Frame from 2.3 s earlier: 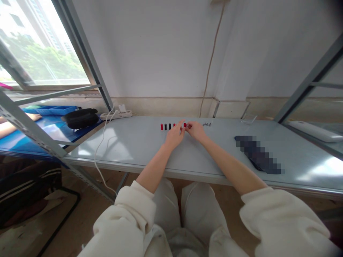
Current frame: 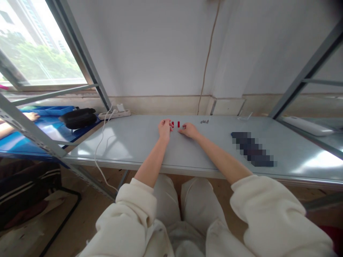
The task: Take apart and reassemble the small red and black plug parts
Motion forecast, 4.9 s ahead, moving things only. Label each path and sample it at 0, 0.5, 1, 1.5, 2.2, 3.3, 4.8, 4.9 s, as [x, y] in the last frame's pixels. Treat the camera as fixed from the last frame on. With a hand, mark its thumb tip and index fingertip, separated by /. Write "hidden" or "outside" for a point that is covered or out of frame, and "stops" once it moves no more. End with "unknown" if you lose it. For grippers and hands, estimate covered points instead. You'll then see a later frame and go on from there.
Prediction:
small red plug: [178, 124] [178, 124] [178, 124] [178, 124] hidden [184, 124] [192, 121] [193, 121]
left hand: [169, 119]/[171, 121] [181, 128]/[182, 130] [181, 128]/[181, 130] [178, 126]/[178, 127] [179, 128]/[179, 116] [182, 124]/[182, 123] [184, 129]/[183, 132] [185, 131]/[183, 133]
right hand: [179, 131]/[182, 128] [188, 129]/[187, 132] [187, 129]/[186, 132] [192, 127]/[191, 128] [191, 128]/[191, 129] [191, 118]/[191, 127] [192, 124]/[192, 125] [193, 124]/[193, 125]

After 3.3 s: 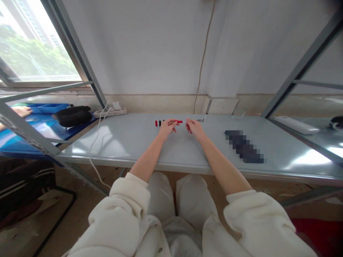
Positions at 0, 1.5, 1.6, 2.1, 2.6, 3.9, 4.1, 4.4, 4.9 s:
small red plug: [180, 122] [187, 120] stops
small red plug: [169, 122] [169, 122] [169, 122] [169, 122] [169, 122] [181, 123] [181, 123] [181, 123] [178, 124]
left hand: [178, 122]/[178, 121] [180, 128]/[179, 131] [180, 129]/[179, 132] [181, 130]/[180, 133] [181, 131]/[181, 130] [178, 123]/[178, 122] [179, 123]/[179, 123] [179, 122]/[178, 124] [175, 118]/[175, 128]
right hand: [186, 116]/[187, 126] [187, 122]/[188, 123] [188, 122]/[188, 123] [188, 121]/[189, 122] [190, 123]/[190, 123] [183, 119]/[183, 128] [184, 118]/[184, 127] [183, 120]/[183, 128] [181, 120]/[183, 129]

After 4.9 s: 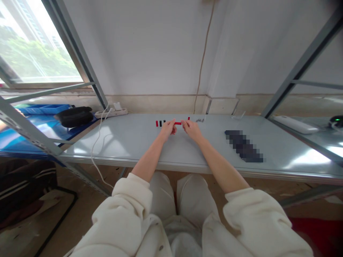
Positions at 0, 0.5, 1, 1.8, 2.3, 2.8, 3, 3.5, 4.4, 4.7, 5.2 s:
small red plug: [178, 124] [174, 120] [179, 127] [185, 120] [190, 121] stops
small black plug: [165, 122] [165, 122] [165, 122] [165, 122] [165, 122] [165, 122] [165, 122] [165, 122] [176, 123] [180, 123] [180, 123]
left hand: [176, 118]/[176, 127] [170, 117]/[173, 122] [180, 122]/[178, 125] [180, 128]/[179, 131] [180, 129]/[180, 132] [181, 130]/[180, 132] [181, 130]/[180, 132] [177, 129]/[178, 125] [174, 124]/[175, 122] [179, 122]/[178, 122] [178, 123]/[178, 122]
right hand: [182, 120]/[183, 129] [185, 118]/[186, 126] [179, 126]/[181, 128] [184, 123]/[186, 124] [190, 124]/[191, 124] [189, 123]/[189, 123] [189, 124]/[190, 124] [189, 124]/[192, 125] [186, 122]/[187, 128] [185, 117]/[186, 128] [183, 120]/[185, 127]

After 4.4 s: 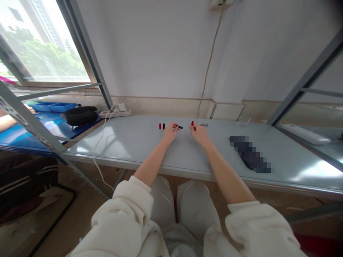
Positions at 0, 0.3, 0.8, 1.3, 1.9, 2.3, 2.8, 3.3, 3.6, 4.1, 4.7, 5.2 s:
small black plug: [180, 127] [184, 126] [184, 127] [182, 126] [181, 127] [183, 126] [175, 122] [181, 129] [182, 131] [186, 130] [195, 129] [192, 127]
left hand: [177, 127]/[178, 125] [182, 126]/[181, 125] [181, 127]/[181, 126] [180, 126]/[180, 125] [179, 124]/[178, 129] [181, 123]/[180, 125] [171, 118]/[172, 123] [182, 124]/[180, 127] [183, 125]/[181, 129] [182, 128]/[181, 132] [182, 132]/[181, 135] [182, 132]/[181, 135]
right hand: [190, 126]/[190, 132] [189, 121]/[189, 132] [187, 124]/[188, 131] [187, 127]/[186, 128] [186, 127]/[185, 128] [187, 124]/[187, 132] [186, 127]/[187, 128] [182, 129]/[183, 130] [180, 131]/[181, 132] [184, 133]/[186, 133] [194, 132]/[195, 132] [192, 130]/[193, 130]

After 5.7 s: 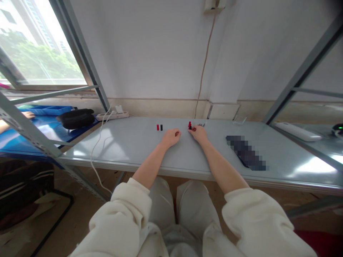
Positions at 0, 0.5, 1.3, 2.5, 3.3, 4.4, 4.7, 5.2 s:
small black plug: [161, 127] [161, 127] [161, 127] [180, 127] [181, 126] [176, 123] [174, 123] [172, 123]
left hand: [181, 133]/[180, 136] [181, 133]/[180, 136] [170, 129]/[167, 122] [179, 127]/[179, 126] [180, 125]/[180, 126] [178, 124]/[179, 123] [178, 123]/[178, 124] [175, 125]/[174, 125]
right hand: [190, 130]/[191, 131] [192, 131]/[193, 131] [192, 132]/[194, 133] [184, 125]/[184, 131] [184, 125]/[184, 129] [182, 129]/[180, 126] [182, 129]/[180, 127] [186, 132]/[186, 133]

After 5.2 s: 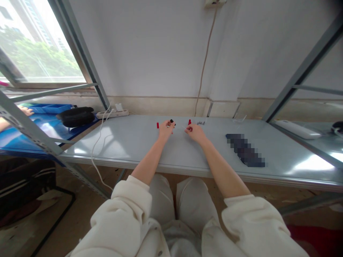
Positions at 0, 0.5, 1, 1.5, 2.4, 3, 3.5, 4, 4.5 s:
small black plug: [171, 121] [178, 128] [180, 129] [188, 127] [189, 128] [189, 129] hidden hidden hidden
small red plug: [158, 126] [158, 126] [158, 126] [158, 126] [158, 126] [158, 126] [167, 125] [176, 125] [177, 125]
left hand: [175, 123]/[174, 123] [179, 131]/[180, 130] [181, 131]/[181, 131] [190, 129]/[189, 130] [191, 131]/[189, 130] [178, 124]/[178, 119] [160, 124]/[160, 121] [174, 123]/[177, 125] [175, 122]/[178, 125]
right hand: [186, 130]/[186, 131] [196, 131]/[195, 131] [196, 131]/[196, 131] [196, 131]/[196, 131] [195, 132]/[195, 131] [195, 133]/[196, 132] [185, 134]/[187, 136] [180, 127]/[181, 130] [181, 126]/[181, 127]

